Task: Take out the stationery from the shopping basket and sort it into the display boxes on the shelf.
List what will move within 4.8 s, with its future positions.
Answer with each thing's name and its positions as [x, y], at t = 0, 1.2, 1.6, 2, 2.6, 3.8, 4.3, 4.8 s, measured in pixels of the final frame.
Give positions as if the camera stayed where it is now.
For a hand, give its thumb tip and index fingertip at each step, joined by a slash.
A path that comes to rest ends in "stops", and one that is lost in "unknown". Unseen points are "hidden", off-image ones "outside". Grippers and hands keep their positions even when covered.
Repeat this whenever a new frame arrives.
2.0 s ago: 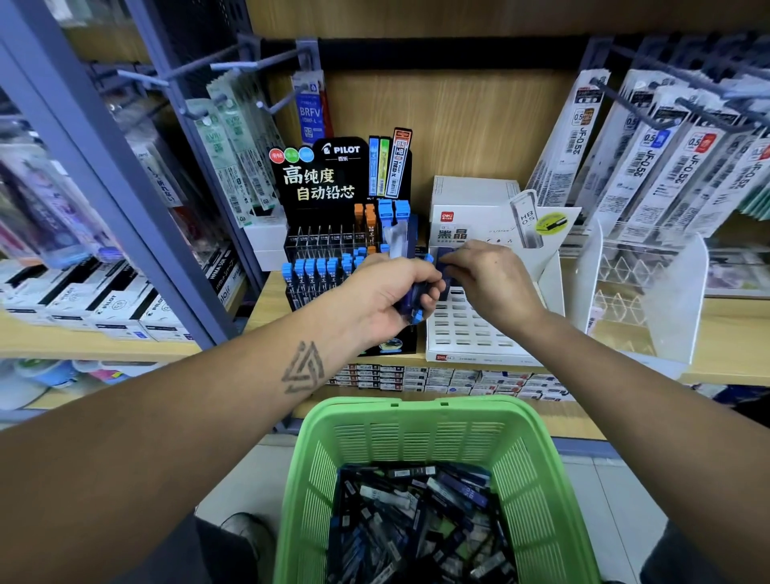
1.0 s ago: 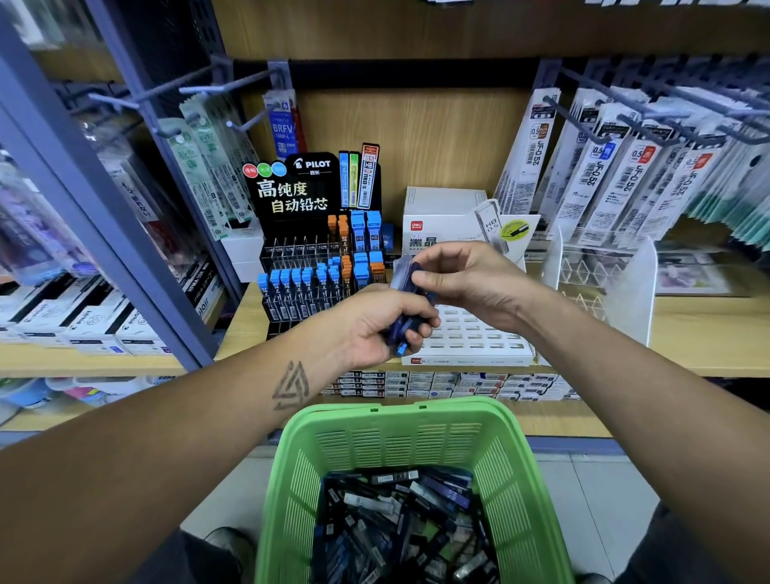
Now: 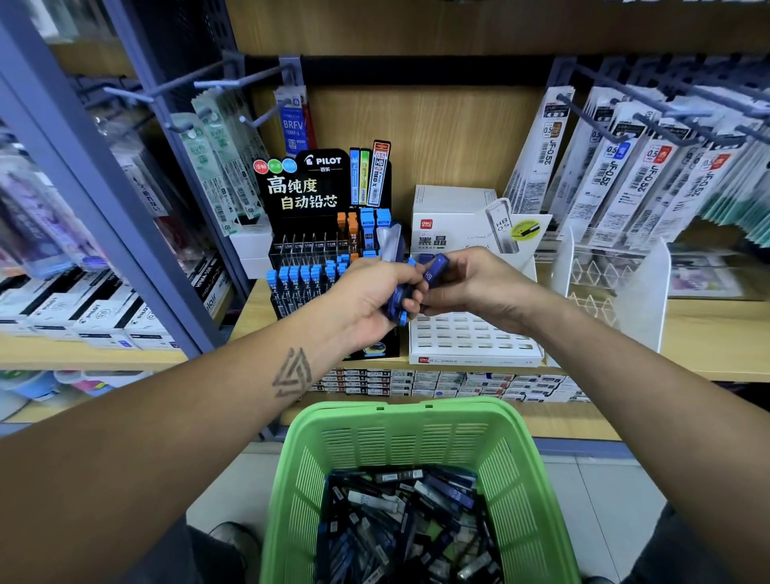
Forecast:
bunch of pencil lead cases: [397, 293] [387, 287] [398, 305] [416, 309] [404, 296] [394, 294] [411, 316] [395, 300]
dark blue HB lead case: [432, 272] [422, 289] hidden hidden hidden hidden hidden hidden
dark blue HB lead case: hidden hidden [405, 269] [432, 274] [431, 271] [418, 296] hidden hidden
grey HB lead case: hidden hidden hidden hidden hidden hidden [411, 315] [430, 284]
left hand: [419, 284]/[425, 276] [407, 278]/[412, 271] [423, 304]/[429, 292] [445, 305]/[447, 299] [428, 285]/[430, 286] [423, 290]/[420, 287] [453, 290]/[447, 301] [423, 277]/[423, 287]
right hand: [421, 299]/[413, 286] [430, 282]/[418, 276] [422, 256]/[416, 260] [445, 262]/[442, 252] [447, 293]/[441, 276] [427, 286]/[424, 285] [423, 270]/[430, 274] [457, 287]/[449, 269]

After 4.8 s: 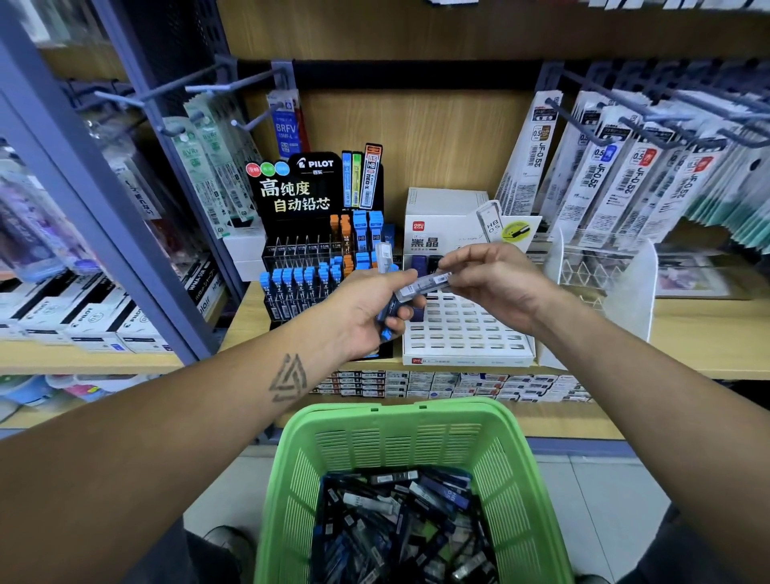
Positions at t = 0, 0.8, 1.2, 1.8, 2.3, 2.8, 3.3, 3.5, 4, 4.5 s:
bunch of pencil lead cases: [387, 301] [389, 296] [395, 304] [396, 308] [407, 328] [404, 324] [403, 324] [405, 322] [411, 327] [417, 334]
grey HB lead case: [422, 285] [474, 262] [454, 277] [449, 279] [450, 279] [451, 279] [451, 279] hidden hidden hidden
grey HB lead case: [384, 261] [380, 260] [392, 267] [397, 270] [428, 278] [435, 286] [462, 290] [454, 286] [452, 287] hidden
left hand: [415, 278]/[416, 289] [409, 272]/[413, 286] [417, 283]/[420, 296] [422, 292]/[423, 300] [445, 314]/[443, 312] [432, 307]/[432, 310] [422, 308]/[433, 313] [417, 304]/[431, 308] [423, 316]/[434, 301] [434, 324]/[449, 312]
right hand: [449, 288]/[440, 270] [466, 272]/[466, 232] [465, 265]/[456, 254] [468, 263]/[456, 258] [435, 265]/[431, 261] [455, 271]/[455, 262] [473, 269]/[463, 254] [467, 269]/[467, 261] [469, 270]/[455, 265] [421, 302]/[424, 306]

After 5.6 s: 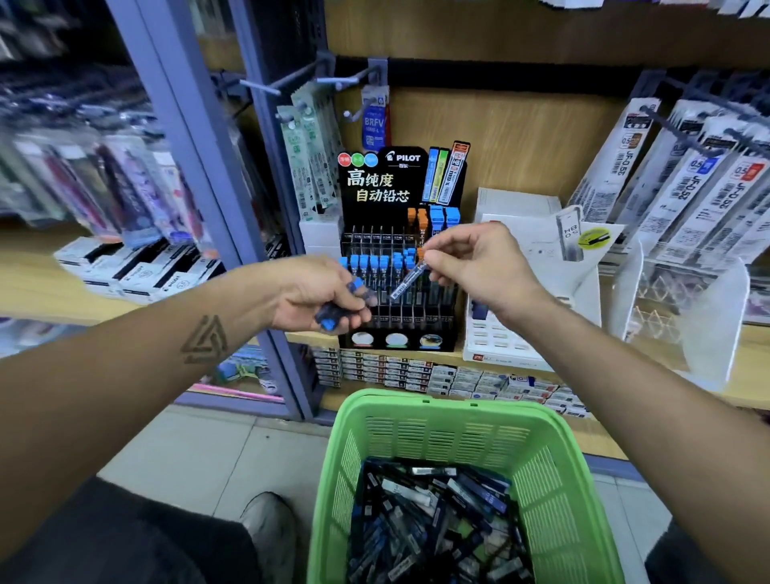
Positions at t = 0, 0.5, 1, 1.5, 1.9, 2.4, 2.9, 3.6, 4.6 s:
bunch of pencil lead cases: [337, 308] [292, 296] [283, 294] [308, 293] [291, 281] hidden hidden hidden hidden
blue-capped Pilot lead case: [409, 281] [340, 301] hidden hidden hidden hidden hidden hidden hidden
blue-capped Pilot lead case: hidden hidden hidden [305, 283] [349, 280] [335, 309] [335, 319] [334, 321] hidden
blue-capped Pilot lead case: hidden hidden hidden hidden hidden [300, 288] [310, 286] [328, 288] [345, 317]
left hand: [358, 305]/[372, 305] [307, 291]/[317, 293] [293, 292]/[309, 292] [321, 290]/[337, 295] [301, 278]/[296, 273] [303, 286]/[308, 281] [303, 298]/[313, 292] [317, 288]/[333, 291] [331, 307]/[341, 305]
right hand: [427, 260]/[421, 256] [346, 283]/[346, 279] [330, 318]/[332, 316] [338, 288]/[330, 284] [349, 283]/[350, 271] [338, 290]/[332, 277] [338, 298]/[340, 288] [346, 273]/[341, 260] [354, 306]/[334, 301]

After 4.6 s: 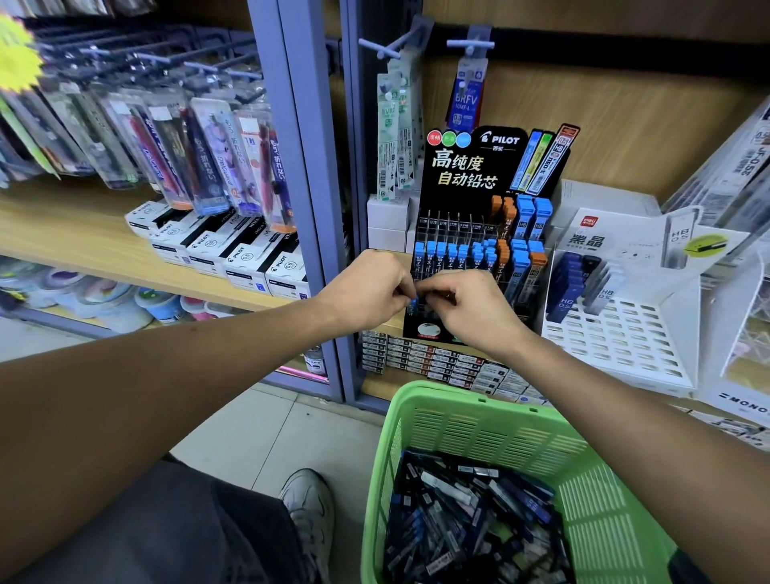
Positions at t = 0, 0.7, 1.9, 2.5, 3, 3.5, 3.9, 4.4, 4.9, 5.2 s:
bunch of mixed pencil lead cases: hidden hidden hidden [454, 530] [451, 524] [457, 527] [460, 500] [459, 496] [460, 487] [456, 486]
left hand: [407, 294]/[417, 293] [482, 396]/[487, 404] [452, 541]/[404, 501] [477, 517]/[439, 522] [474, 532]/[430, 508] [472, 530]/[449, 514] [475, 505]/[463, 486] [476, 507]/[466, 488] [482, 499]/[468, 475] [476, 497]/[461, 472]
right hand: [430, 295]/[410, 288] [514, 413]/[493, 420] [464, 538]/[492, 523] [452, 543]/[472, 516] [460, 554]/[473, 519] [484, 547]/[474, 521] [507, 516]/[505, 491] [480, 536]/[477, 509] [472, 549]/[454, 526] [466, 555]/[455, 514]

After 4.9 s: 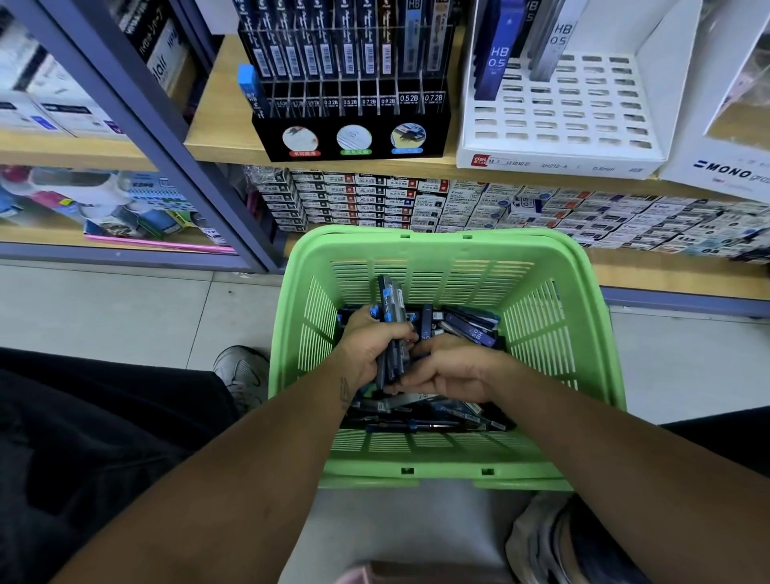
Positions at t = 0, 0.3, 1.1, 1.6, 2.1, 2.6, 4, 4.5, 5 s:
bunch of mixed pencil lead cases: [392, 334] [388, 333] [395, 320] [413, 345] [424, 277] [380, 86] [522, 4] [531, 28] [518, 30]
grey HB lead case: hidden hidden hidden hidden [461, 266] [510, 150] [580, 26] hidden hidden
left hand: [416, 340]/[401, 320] [409, 339]/[393, 319] [412, 342]/[404, 320] [437, 353]/[439, 345] [462, 278]/[464, 268] [438, 89]/[435, 83] [564, 14]/outside [579, 38]/[601, 22] [559, 41]/[572, 13]
right hand: [405, 388]/[390, 371] [399, 396]/[389, 359] [386, 382]/[390, 356] [444, 340]/[410, 306] [459, 241]/[465, 237] [539, 118]/[532, 119] [597, 10]/[590, 2] outside outside

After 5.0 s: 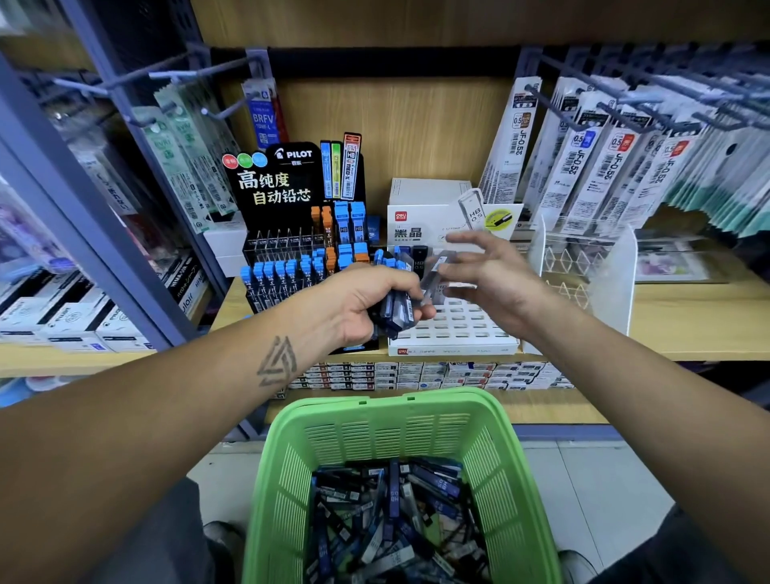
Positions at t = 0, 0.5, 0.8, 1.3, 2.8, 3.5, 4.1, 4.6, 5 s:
bunch of mixed pencil lead cases: [396, 301] [395, 295] [391, 302] [391, 311] [384, 297] [385, 310] [398, 315] [387, 305] [365, 276]
grey HB lead case: [432, 272] [431, 283] [455, 297] [445, 291] hidden hidden hidden hidden hidden
grey HB lead case: hidden hidden hidden hidden [442, 261] [440, 298] stops
dark blue HB lead case: hidden hidden hidden hidden [393, 297] [394, 315] [403, 322] [428, 273] [443, 233]
left hand: [418, 305]/[421, 294] [424, 282]/[425, 279] [424, 294]/[420, 290] [427, 299]/[422, 300] [417, 274]/[420, 278] [421, 295]/[420, 298] [430, 309]/[437, 309] [420, 295]/[423, 294] [398, 261]/[399, 262]
right hand: [441, 277]/[440, 243] [441, 291]/[438, 286] [453, 284]/[451, 260] [451, 273]/[449, 261] [438, 277]/[437, 254] [446, 285]/[446, 282] [426, 277]/[422, 274] [439, 280]/[422, 259] [435, 239]/[442, 207]

